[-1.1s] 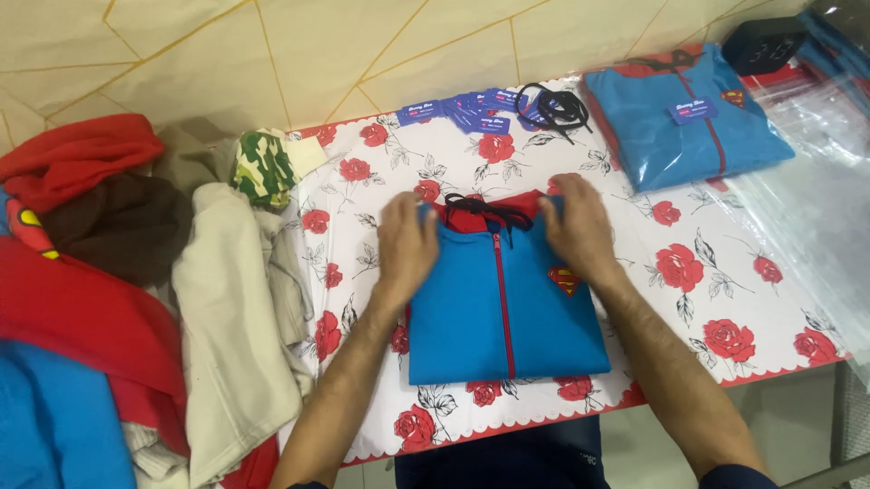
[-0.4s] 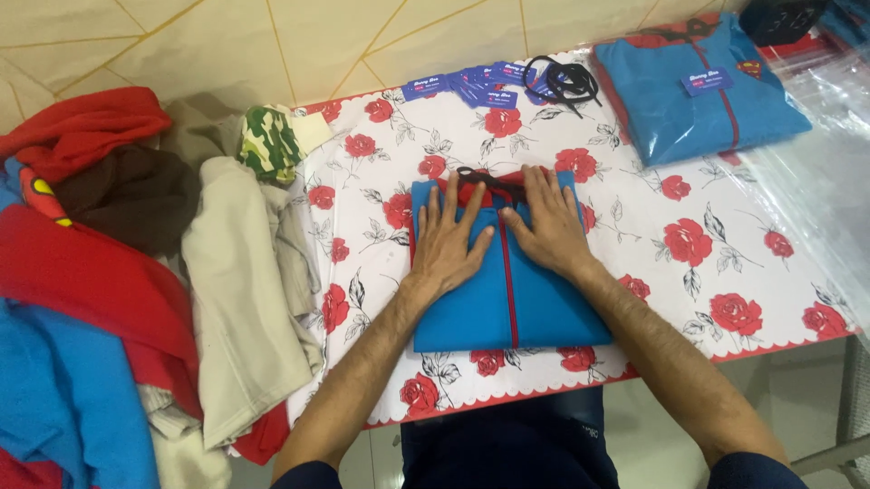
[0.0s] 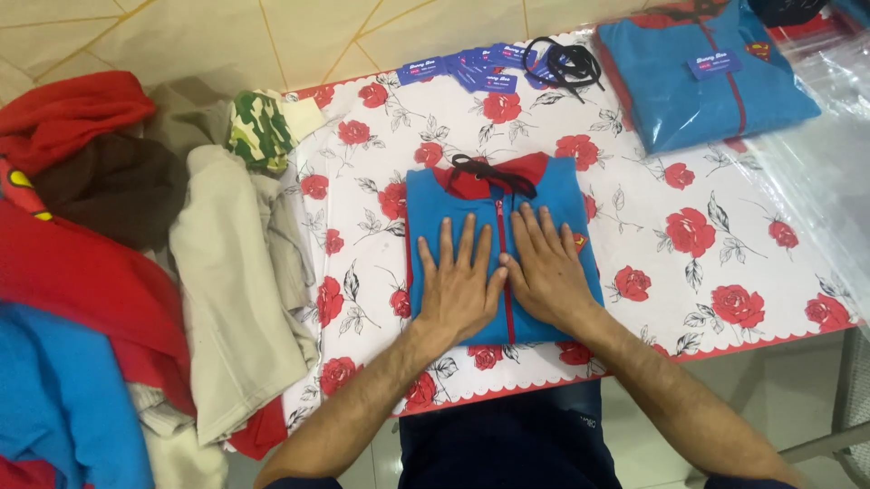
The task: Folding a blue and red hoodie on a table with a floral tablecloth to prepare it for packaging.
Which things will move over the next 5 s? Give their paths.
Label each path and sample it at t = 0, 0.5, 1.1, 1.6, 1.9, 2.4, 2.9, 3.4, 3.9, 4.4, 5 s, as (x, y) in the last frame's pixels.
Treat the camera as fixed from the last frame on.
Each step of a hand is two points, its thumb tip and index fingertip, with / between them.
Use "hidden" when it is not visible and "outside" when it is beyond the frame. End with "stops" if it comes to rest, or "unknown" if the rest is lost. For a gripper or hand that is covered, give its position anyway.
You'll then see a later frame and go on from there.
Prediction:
folded blue and red zip hoodie: (503, 254) (503, 254) (503, 254) (503, 254) (503, 254) (499, 253) (479, 228) (478, 199) (462, 189) (461, 198) (462, 199)
left hand: (505, 269)/(489, 227) (484, 287)/(465, 241) (495, 301)/(473, 246) (487, 223)/(448, 183) (485, 224)/(447, 181) (566, 353)/(572, 307) (536, 328)/(514, 284) (475, 279)/(445, 246) (439, 207)/(401, 181) (443, 179)/(406, 151) (403, 217)/(390, 187)
right hand: (502, 258)/(512, 215) (528, 252)/(542, 212) (519, 276)/(531, 230) (508, 208)/(524, 170) (520, 195)/(532, 161) (431, 225)/(416, 209) (440, 161)/(439, 154) (481, 135)/(488, 132) (517, 177)/(529, 167) (505, 246)/(523, 222) (535, 206)/(545, 177)

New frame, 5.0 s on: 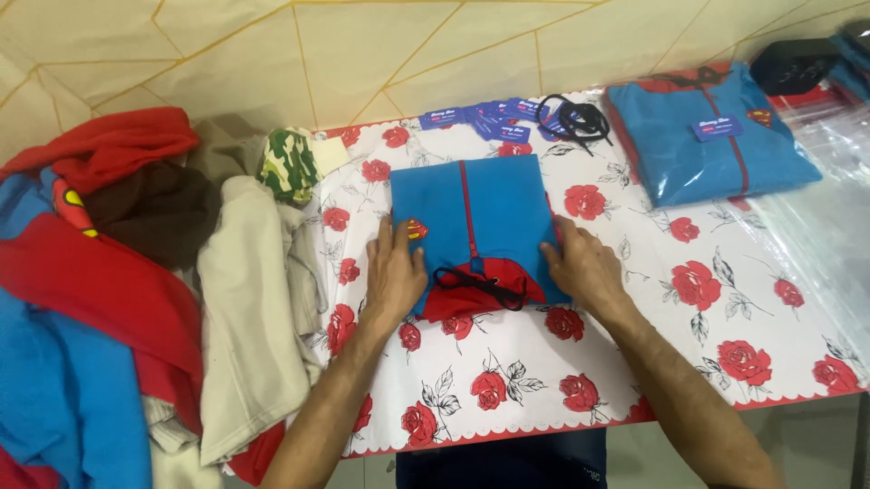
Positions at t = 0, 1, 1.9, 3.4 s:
left hand: (418, 251)/(407, 222) (459, 178)/(456, 164) (455, 234)/(445, 207) (458, 312)/(453, 276)
right hand: (545, 249)/(555, 222) (467, 179)/(471, 164) (481, 218)/(488, 193) (532, 291)/(526, 255)

